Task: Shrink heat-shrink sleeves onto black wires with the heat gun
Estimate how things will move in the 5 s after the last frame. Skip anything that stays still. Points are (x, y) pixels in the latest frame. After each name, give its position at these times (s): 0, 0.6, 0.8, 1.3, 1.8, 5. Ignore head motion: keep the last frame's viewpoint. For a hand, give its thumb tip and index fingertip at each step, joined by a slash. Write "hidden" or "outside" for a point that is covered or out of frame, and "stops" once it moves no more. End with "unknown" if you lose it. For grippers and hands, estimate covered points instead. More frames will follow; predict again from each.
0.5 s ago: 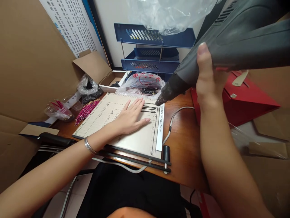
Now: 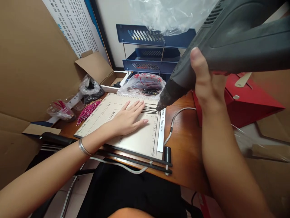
dark grey heat gun: (217, 39) (221, 40) (223, 37) (227, 38) (224, 37) (208, 38)
left hand: (149, 120)/(145, 104) (146, 111)/(144, 109) (144, 102)/(141, 100) (147, 100)/(144, 91) (147, 107)/(145, 98) (145, 101)/(143, 99)
right hand: (192, 55)/(203, 40) (194, 54)/(207, 39) (200, 48)/(210, 36) (199, 51)/(212, 37) (197, 52)/(209, 39) (193, 59)/(201, 46)

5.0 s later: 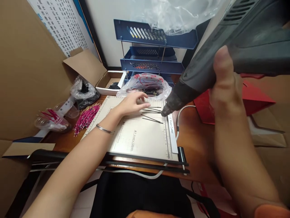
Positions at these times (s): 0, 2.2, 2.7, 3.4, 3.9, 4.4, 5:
dark grey heat gun: (229, 41) (200, 72) (206, 96) stops
left hand: (151, 103)/(147, 101) (195, 100)/(191, 108) (148, 103)/(144, 109) (154, 110)/(153, 111) (154, 122)/(151, 115) (154, 120)/(149, 119) (155, 120)/(149, 119)
right hand: (207, 61)/(214, 48) (208, 84)/(196, 69) (216, 102)/(205, 88) (212, 106)/(204, 95) (174, 77)/(171, 86) (163, 104)/(165, 107) (163, 110)/(160, 107)

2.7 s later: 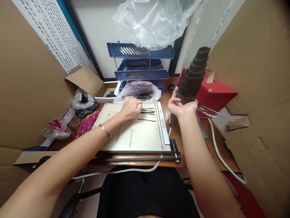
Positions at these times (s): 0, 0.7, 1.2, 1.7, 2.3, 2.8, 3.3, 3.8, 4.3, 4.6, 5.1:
left hand: (141, 105)/(138, 111) (147, 110)/(147, 112) (148, 121)/(145, 116) (148, 120)/(144, 120) (149, 119)/(144, 119) (149, 129)/(145, 122) (149, 128)/(145, 122) (150, 130)/(144, 122) (150, 125)/(144, 122) (148, 120)/(147, 121) (148, 118)/(148, 120)
right hand: (196, 98)/(184, 87) (194, 102)/(185, 93) (157, 81)/(157, 89) (154, 104)/(156, 107) (155, 110)/(153, 108) (156, 114)/(149, 110) (155, 114)/(149, 112) (154, 113)/(151, 110) (153, 111)/(151, 109) (148, 115)/(155, 117) (151, 116)/(155, 118)

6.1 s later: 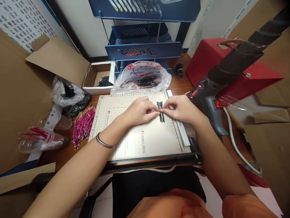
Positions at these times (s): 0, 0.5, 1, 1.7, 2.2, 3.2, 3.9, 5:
left hand: (159, 113)/(159, 114) (159, 113)/(159, 114) (159, 113)/(158, 114) (159, 112)/(158, 114) (159, 112)/(158, 114) (156, 110)/(158, 112) (156, 110)/(155, 112) (166, 120)/(153, 113)
right hand: (160, 110)/(165, 112) (163, 110)/(164, 112) (163, 109)/(164, 112) (163, 110)/(164, 112) (163, 110)/(164, 113) (168, 110)/(167, 112) (167, 106)/(164, 106) (164, 106)/(163, 103)

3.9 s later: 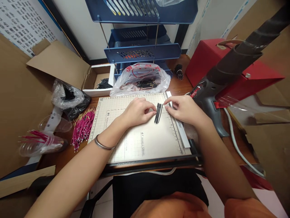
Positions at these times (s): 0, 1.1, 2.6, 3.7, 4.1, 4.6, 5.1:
left hand: (155, 112)/(155, 113) (165, 122)/(153, 115) (151, 111)/(151, 110) (153, 112)/(152, 112) stops

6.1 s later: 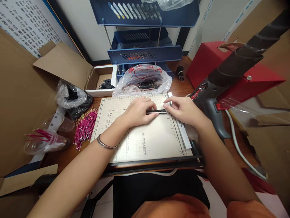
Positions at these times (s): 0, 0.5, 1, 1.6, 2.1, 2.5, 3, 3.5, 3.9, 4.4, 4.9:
bunch of black sleeved wires: (157, 112) (158, 111) (157, 112) (157, 112) (158, 112) (157, 112) (157, 112) (158, 112) (163, 115) (103, 84) (106, 85)
left hand: (156, 113)/(155, 112) (156, 111)/(155, 113) (155, 112)/(155, 113) (155, 114)/(155, 113) (155, 112)/(155, 114) (156, 114)/(156, 113) (153, 109)/(155, 112) (154, 113)/(155, 113) (155, 114)/(155, 118) (99, 89)/(99, 88) (103, 85)/(105, 85)
right hand: (164, 106)/(164, 107) (164, 106)/(164, 107) (164, 106)/(164, 107) (164, 106)/(164, 107) (164, 106)/(164, 107) (164, 106)/(164, 107) (164, 106)/(164, 107) (165, 104)/(165, 106) (166, 103)/(165, 104) (168, 101)/(166, 104) (170, 99)/(167, 102)

